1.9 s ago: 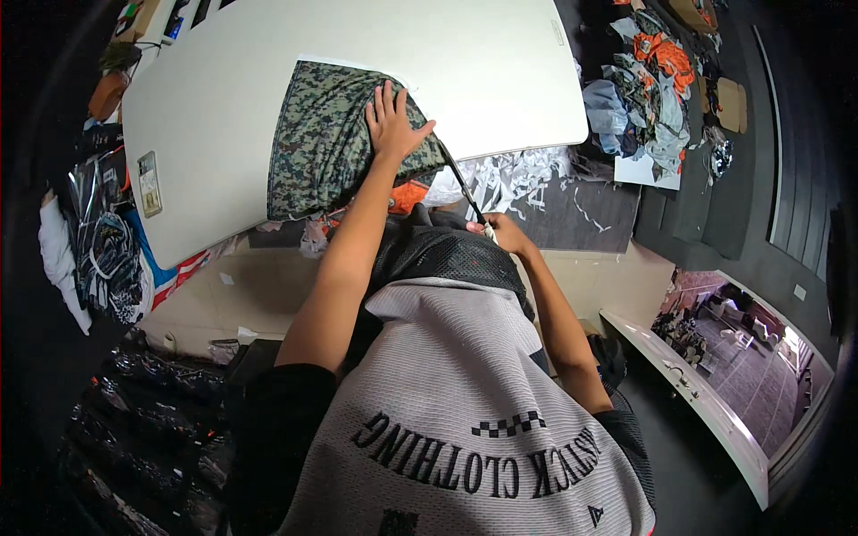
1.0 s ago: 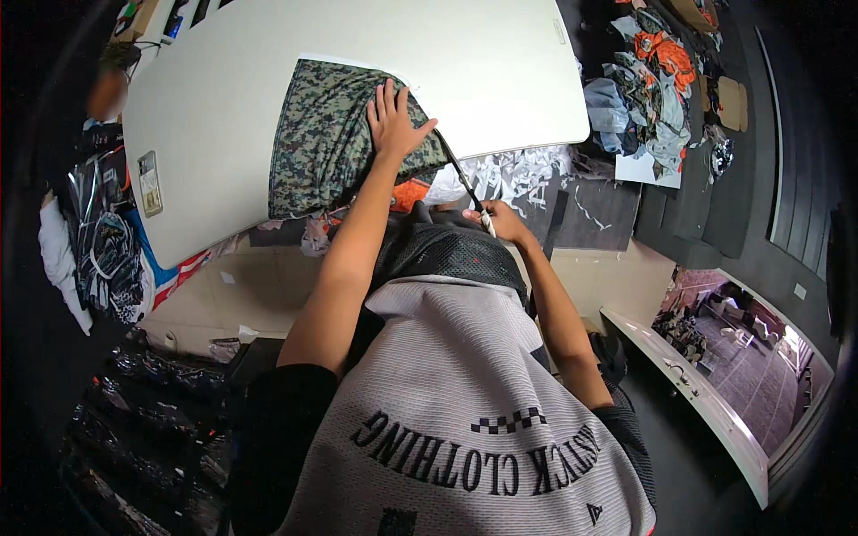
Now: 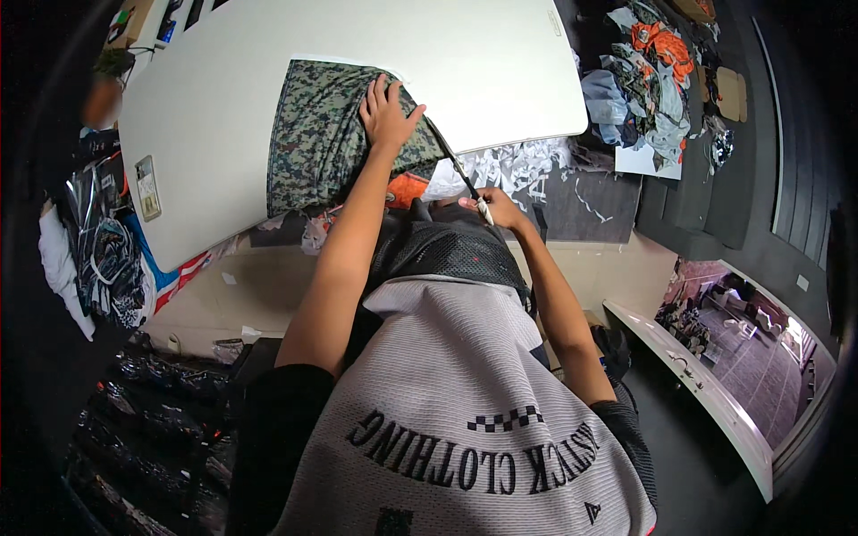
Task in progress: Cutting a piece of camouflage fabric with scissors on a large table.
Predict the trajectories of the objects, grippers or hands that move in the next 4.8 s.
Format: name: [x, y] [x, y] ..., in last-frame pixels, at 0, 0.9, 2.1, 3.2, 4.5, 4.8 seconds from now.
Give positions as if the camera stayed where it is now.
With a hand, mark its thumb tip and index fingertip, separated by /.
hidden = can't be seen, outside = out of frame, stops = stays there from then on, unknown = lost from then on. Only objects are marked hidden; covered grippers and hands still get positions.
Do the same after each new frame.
large black scissors: [463, 176] [461, 173] [460, 170] [458, 163] [455, 156] [454, 155]
right hand: [462, 204]/[478, 215] [459, 200]/[476, 214] [458, 197]/[478, 210] [454, 188]/[473, 201] [452, 181]/[471, 193] [450, 180]/[470, 192]

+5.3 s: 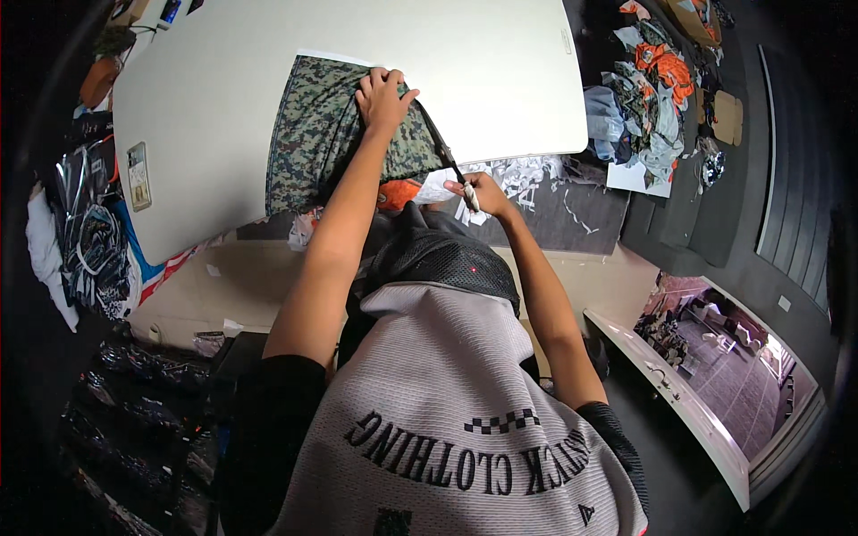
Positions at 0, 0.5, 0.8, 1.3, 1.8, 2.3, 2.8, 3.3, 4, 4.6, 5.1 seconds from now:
camouflage fabric: [334, 134] [333, 133] [335, 132] [335, 132] [336, 132] [336, 132] [335, 131] [336, 131] [337, 134] [347, 151] [354, 155]
large black scissors: [452, 162] [451, 162] [448, 154] [448, 153] [449, 154] [449, 153] [445, 149] [446, 147] [450, 152] [480, 184] [474, 193]
left hand: [414, 90]/[400, 82] [413, 86]/[397, 81] [411, 84]/[395, 82] [411, 83]/[394, 82] [410, 84]/[395, 83] [411, 84]/[394, 83] [407, 78]/[394, 82] [404, 77]/[393, 81] [402, 77]/[393, 82] [324, 89]/[302, 88] [332, 71]/[326, 70]
right hand: [448, 187]/[466, 202] [446, 186]/[466, 202] [444, 179]/[463, 195] [445, 178]/[463, 192] [444, 178]/[463, 192] [445, 177]/[464, 192] [442, 171]/[461, 187] [442, 169]/[461, 185] [449, 178]/[468, 192] [471, 213]/[478, 228] [469, 227]/[474, 235]

